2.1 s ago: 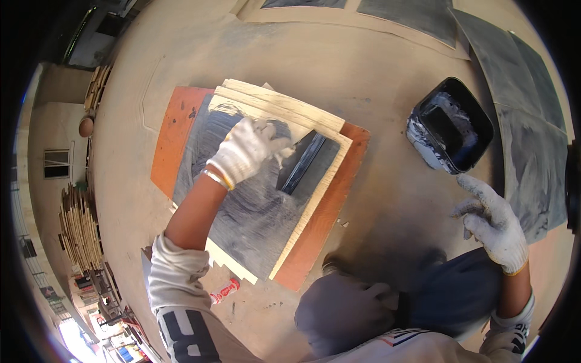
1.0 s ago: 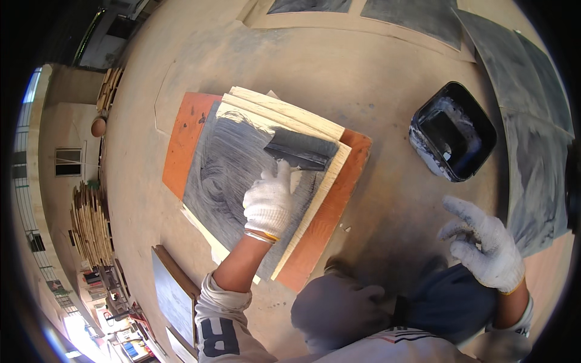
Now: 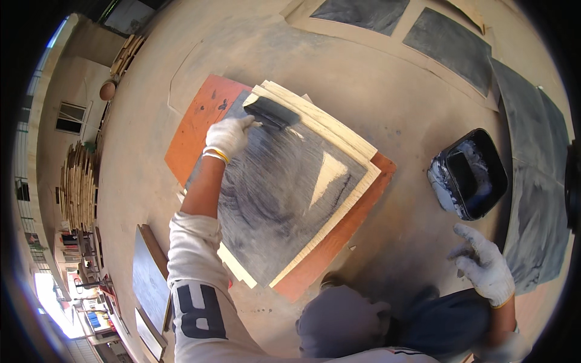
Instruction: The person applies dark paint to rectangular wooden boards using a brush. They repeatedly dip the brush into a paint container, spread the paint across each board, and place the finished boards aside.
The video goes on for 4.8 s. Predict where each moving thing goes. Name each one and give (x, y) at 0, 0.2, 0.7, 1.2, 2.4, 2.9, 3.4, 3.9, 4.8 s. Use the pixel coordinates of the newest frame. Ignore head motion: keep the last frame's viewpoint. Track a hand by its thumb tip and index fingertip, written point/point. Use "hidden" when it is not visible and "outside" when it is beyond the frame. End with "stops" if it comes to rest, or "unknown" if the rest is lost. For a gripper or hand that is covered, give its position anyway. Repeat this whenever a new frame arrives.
wide paint brush: (267, 117) (260, 113) (245, 109) (255, 113) (274, 134) (314, 181) (305, 173) (293, 215) (283, 209)
left hand: (245, 127)/(251, 121) (238, 123)/(243, 116) (232, 120)/(235, 114) (237, 119)/(238, 114) (256, 155)/(261, 143) (292, 195)/(294, 183) (288, 204)/(287, 190) (275, 237)/(275, 222) (266, 229)/(267, 218)
right hand: (461, 264)/(460, 227) (464, 262)/(462, 227) (458, 261)/(457, 228) (455, 263)/(454, 230) (448, 285)/(450, 248) (443, 303)/(444, 264) (436, 316)/(433, 276) (431, 328)/(424, 292) (426, 317)/(414, 283)

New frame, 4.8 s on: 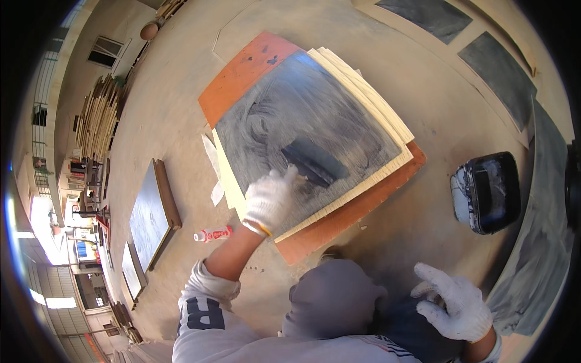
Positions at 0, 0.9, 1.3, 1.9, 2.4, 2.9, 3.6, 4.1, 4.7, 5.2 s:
wide paint brush: (310, 167) (222, 206) (221, 208) (210, 212) (465, 92) (500, 306) (449, 343) (497, 311) (507, 305) (509, 292)
thin dark-painted wooden board: (298, 138) (290, 146) (292, 146) (320, 152) (537, 216) outside outside outside outside hidden
left hand: (287, 183)/(291, 172) (243, 225)/(242, 229) (248, 225)/(250, 226) (238, 219)/(241, 221) (449, 147)/(450, 149) (478, 322)/(484, 313) (432, 346)/(435, 344) (474, 326)/(478, 323) (482, 323)/(483, 321) (484, 312)/(483, 310)
right hand: (423, 309)/(424, 267) (411, 166)/(409, 138) (401, 178)/(403, 153) (415, 160)/(401, 164) (508, 309)/(508, 292) outside outside outside outside outside

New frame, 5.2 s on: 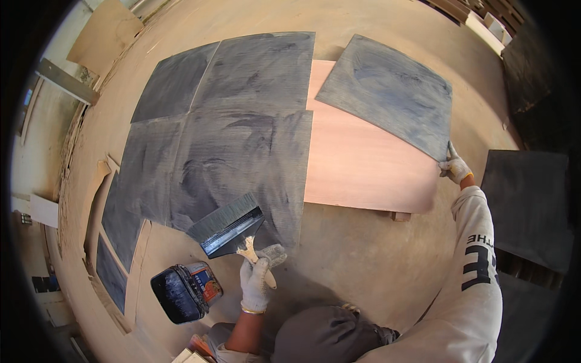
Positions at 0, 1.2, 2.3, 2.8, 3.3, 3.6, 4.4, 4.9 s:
wide paint brush: (233, 233) (215, 237) (156, 328) outside (162, 298) (188, 283) (193, 272) (190, 273)
thin dark-painted wooden board: (392, 93) (365, 83) (303, 138) (303, 138) (303, 138) (303, 138) hidden hidden
left hand: (265, 261)/(268, 256) (245, 261)/(248, 256) (177, 336)/(177, 330) outside (220, 361)/(209, 349) outside outside outside
right hand: (441, 162)/(449, 140) (442, 133)/(447, 123) (425, 145)/(433, 139) (199, 336)/(185, 330) (180, 302)/(181, 297) (186, 277)/(188, 270) (184, 265)/(186, 261) (181, 266)/(184, 264)

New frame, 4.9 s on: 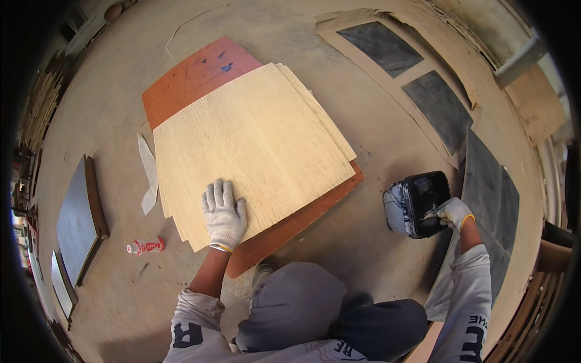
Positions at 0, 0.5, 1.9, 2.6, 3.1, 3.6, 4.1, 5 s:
wide paint brush: (425, 211) (451, 214) (254, 165) (281, 162) (266, 123) (265, 102) (232, 99) (314, 162)
left hand: (240, 202)/(226, 183) (239, 203)/(227, 185) (183, 178)/(173, 166) (186, 173)/(177, 158) (188, 170)/(181, 156) (187, 172)/(179, 158) stops
right hand: (439, 213)/(439, 216) (464, 236)/(452, 233) (292, 180)/(277, 161) (302, 178)/(287, 161) (287, 136)/(282, 126) (285, 112)/(280, 102) (244, 107)/(246, 104) (333, 184)/(327, 166)

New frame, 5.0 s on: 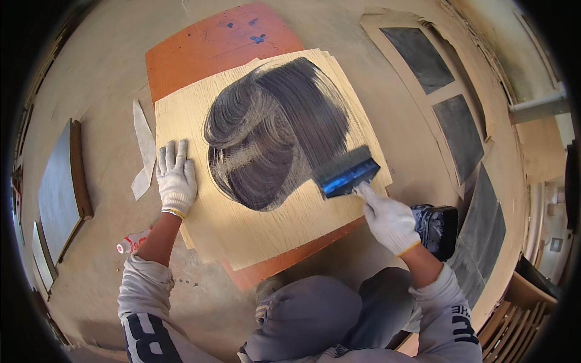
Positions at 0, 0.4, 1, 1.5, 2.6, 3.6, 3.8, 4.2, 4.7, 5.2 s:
wide paint brush: (350, 179) (351, 180) (246, 214) (253, 216) (270, 119) (290, 108) (291, 66) (297, 62) (303, 56) (206, 90)
right hand: (366, 208)/(363, 186) (364, 211)/(357, 194) (289, 230)/(268, 215) (292, 222)/(274, 211) (290, 133)/(289, 124) (306, 124)/(302, 111) (298, 78)/(299, 76) (302, 77)/(304, 68) (310, 68)/(313, 62) (216, 102)/(222, 97)

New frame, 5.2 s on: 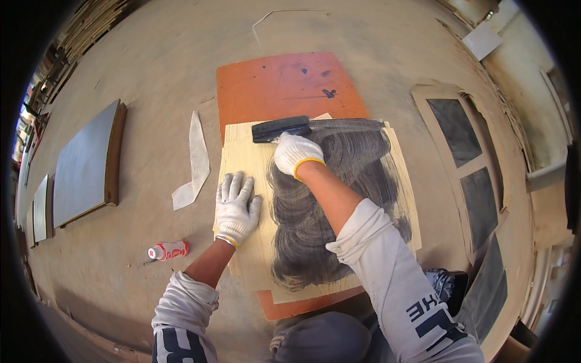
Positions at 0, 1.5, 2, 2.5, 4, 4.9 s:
wide paint brush: (281, 132) (275, 131) (279, 129) (289, 152) (277, 158) (283, 205)
left hand: (257, 199)/(248, 179) (248, 198)/(233, 178) (249, 195)/(235, 176) (239, 197)/(232, 178) (239, 253)/(238, 231) (240, 309)/(235, 295)
right hand: (290, 147)/(293, 143) (282, 147)/(285, 146) (289, 144)/(292, 144) (316, 163)/(310, 151) (301, 158)/(293, 156) (307, 206)/(296, 197)

